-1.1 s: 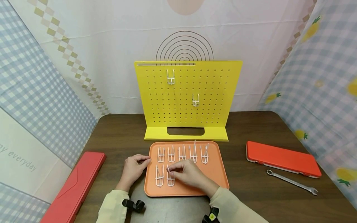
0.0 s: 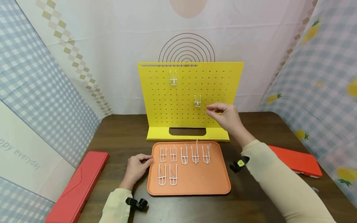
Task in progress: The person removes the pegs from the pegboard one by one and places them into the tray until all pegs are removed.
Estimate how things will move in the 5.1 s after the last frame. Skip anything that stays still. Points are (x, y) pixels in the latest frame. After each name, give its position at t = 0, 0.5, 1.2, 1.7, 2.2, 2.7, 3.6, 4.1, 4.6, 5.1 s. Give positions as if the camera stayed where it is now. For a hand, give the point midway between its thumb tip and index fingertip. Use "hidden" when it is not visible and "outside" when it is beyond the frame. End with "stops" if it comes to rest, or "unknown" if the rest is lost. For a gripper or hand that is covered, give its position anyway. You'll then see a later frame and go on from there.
white wire peg hook: (197, 102) (197, 102) (197, 102) (197, 102) (198, 102) (206, 104) (213, 131) (199, 149) (190, 164) (186, 175)
right hand: (207, 111) (200, 106) (196, 104) (196, 104) (197, 103) (206, 105) (217, 130) (202, 141) (190, 156) (186, 166)

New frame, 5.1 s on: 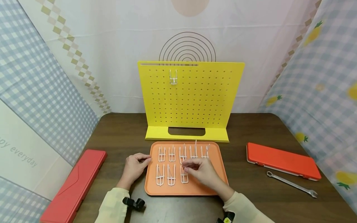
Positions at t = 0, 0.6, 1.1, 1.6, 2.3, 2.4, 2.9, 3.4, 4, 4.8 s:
right hand: (184, 166) (185, 167) (184, 168) (184, 168) (189, 158) (190, 154) (188, 120) (181, 91) (174, 83) (174, 83)

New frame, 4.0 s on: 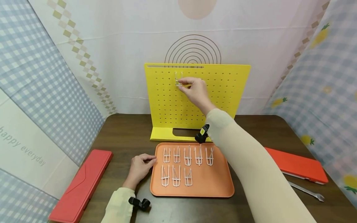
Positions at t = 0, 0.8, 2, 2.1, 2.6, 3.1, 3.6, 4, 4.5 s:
white wire peg hook: (179, 80) (179, 80) (209, 134) (211, 143) (206, 169) (202, 175) (200, 177) stops
right hand: (180, 85) (179, 85) (214, 136) (215, 144) (209, 166) (205, 171) (202, 172) stops

